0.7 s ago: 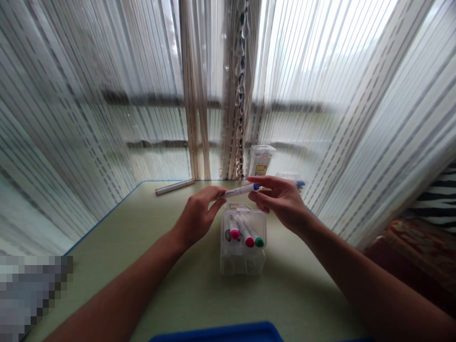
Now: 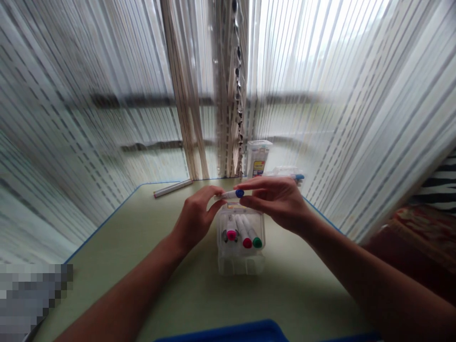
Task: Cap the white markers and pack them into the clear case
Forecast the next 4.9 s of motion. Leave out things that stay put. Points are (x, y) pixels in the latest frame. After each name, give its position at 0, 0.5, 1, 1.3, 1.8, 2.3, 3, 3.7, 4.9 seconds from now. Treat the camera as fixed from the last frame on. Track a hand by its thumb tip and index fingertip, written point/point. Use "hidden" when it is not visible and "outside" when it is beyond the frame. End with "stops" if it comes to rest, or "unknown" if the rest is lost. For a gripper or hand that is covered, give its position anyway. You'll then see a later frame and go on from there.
white marker with blue end: (232, 195) (229, 195) (229, 194) (229, 194) (232, 193) (232, 193) (233, 193) (235, 191) (307, 184)
left hand: (225, 200)/(226, 198) (226, 198)/(226, 196) (223, 197)/(225, 195) (223, 197)/(225, 194) (223, 196)/(227, 194) (223, 197)/(227, 194) (223, 198)/(227, 193) (223, 197)/(227, 191) (216, 193)/(221, 189)
right hand: (240, 204)/(239, 189) (240, 206)/(236, 189) (242, 204)/(238, 183) (242, 203)/(238, 183) (241, 203)/(237, 184) (242, 204)/(239, 185) (242, 204)/(239, 184) (242, 202)/(239, 184) (364, 202)/(365, 178)

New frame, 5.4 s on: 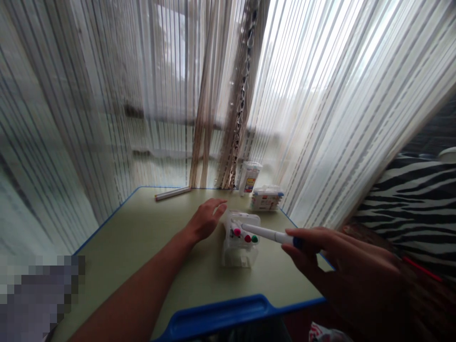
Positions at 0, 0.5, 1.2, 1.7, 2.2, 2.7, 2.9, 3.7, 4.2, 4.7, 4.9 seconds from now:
white marker with blue end: (269, 234) (246, 232) (243, 229) stops
white marker with light purple end: (174, 195) (174, 195) (174, 195) (174, 195) (179, 193) (181, 196) (196, 203) (233, 195) stops
left hand: (225, 204)/(228, 203) (224, 204)/(227, 204) (222, 203)/(224, 204) (213, 208)/(212, 206) (178, 197)/(171, 191) (181, 202)/(178, 201) (191, 205)/(192, 206) (227, 200)/(227, 194) (223, 192)/(225, 192) (229, 197)/(225, 197) (224, 193)/(223, 191)
right hand: (289, 247)/(287, 240) (250, 241)/(247, 236) (258, 237)/(256, 226) (247, 192)/(245, 200) (243, 202)/(242, 208) (244, 201)/(243, 208) (243, 202)/(242, 208) (251, 192)/(249, 194) (253, 191)/(250, 192) (249, 196)/(247, 196) (251, 192)/(248, 192)

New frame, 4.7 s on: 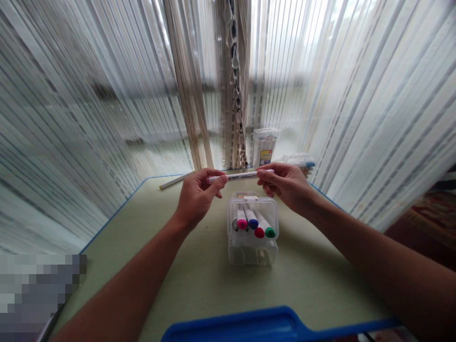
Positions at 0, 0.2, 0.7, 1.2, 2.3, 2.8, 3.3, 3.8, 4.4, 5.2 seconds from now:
left hand: (230, 178)/(227, 178) (223, 174)/(223, 172) (213, 172)/(220, 169) (233, 181)/(225, 177) (230, 178)/(225, 181) (225, 174)/(222, 175) (219, 171)/(221, 172) (231, 180)/(224, 182) (214, 171)/(222, 173) (231, 180)/(226, 181)
right hand: (258, 173)/(257, 173) (261, 167)/(258, 168) (270, 165)/(259, 163) (256, 176)/(257, 173) (258, 171)/(259, 171) (259, 169)/(258, 172) (265, 166)/(258, 167) (254, 177)/(257, 178) (265, 168)/(257, 169) (255, 176)/(257, 176)

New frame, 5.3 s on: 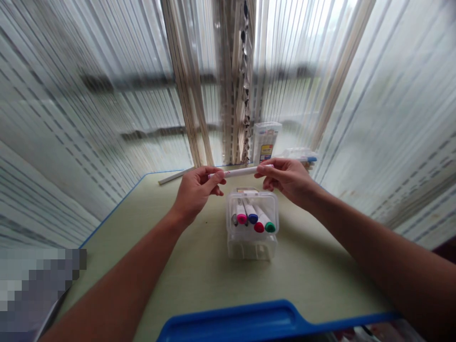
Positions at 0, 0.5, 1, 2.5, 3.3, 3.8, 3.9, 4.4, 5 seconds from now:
white marker with light purple end: (241, 172) (240, 169) (240, 171) (240, 173) (234, 166) (233, 165) (235, 165) stops
left hand: (229, 174)/(225, 175) (211, 166)/(221, 168) (228, 172)/(225, 176) (231, 176)/(226, 174) (206, 162)/(214, 163) (206, 160)/(214, 162) (208, 160)/(214, 162) (220, 161)/(219, 160) (234, 170)/(229, 160)
right hand: (256, 169)/(258, 170) (267, 165)/(258, 165) (259, 165)/(259, 169) (255, 172)/(255, 172) (263, 169)/(255, 166) (258, 170)/(254, 167) (256, 172)/(253, 168) (252, 180)/(249, 173) (251, 182)/(248, 174)

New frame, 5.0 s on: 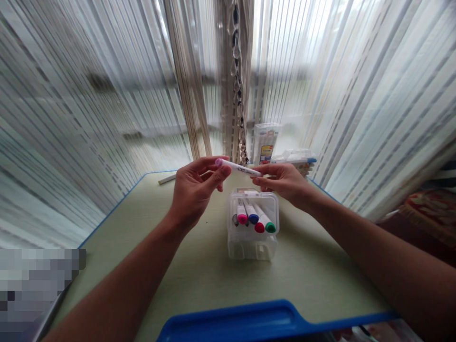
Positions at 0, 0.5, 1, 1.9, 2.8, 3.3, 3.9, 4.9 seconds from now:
white marker with light purple end: (238, 168) (237, 166) (237, 171) (245, 174) (260, 182) (255, 176) (240, 169) (238, 206)
left hand: (235, 170)/(230, 161) (230, 167)/(225, 161) (235, 170)/(227, 166) (249, 185)/(240, 171) (267, 207)/(268, 188) (251, 195)/(256, 183) (211, 173)/(216, 168) (230, 182)/(232, 175)
right hand: (251, 183)/(248, 174) (252, 181)/(254, 172) (250, 184)/(256, 181) (253, 179)/(251, 174) (255, 177)/(249, 170) (261, 167)/(258, 160) (265, 176)/(260, 173) (244, 237)/(237, 232)

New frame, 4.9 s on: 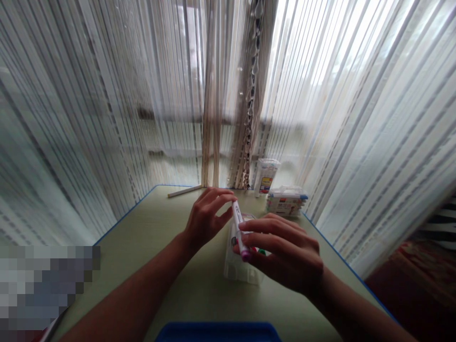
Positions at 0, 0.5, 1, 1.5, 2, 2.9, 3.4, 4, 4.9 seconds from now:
white marker with light purple end: (240, 229) (241, 225) (235, 198) (247, 213) (250, 206) (269, 215) (275, 214) (278, 213) (273, 213)
left hand: (235, 207)/(237, 202) (237, 210)/(246, 199) (237, 207)/(240, 200) (234, 206)/(240, 199) (229, 201)/(228, 200) (237, 210)/(242, 198) (241, 213)/(246, 198) (241, 213)/(245, 204) (241, 210)/(244, 199)
right hand: (243, 255)/(240, 248) (241, 242)/(234, 231) (257, 222)/(257, 193) (248, 231)/(255, 203) (266, 215)/(263, 207) (298, 230)/(296, 220) (312, 228)/(310, 216) (316, 227)/(312, 214) (317, 223)/(310, 224)

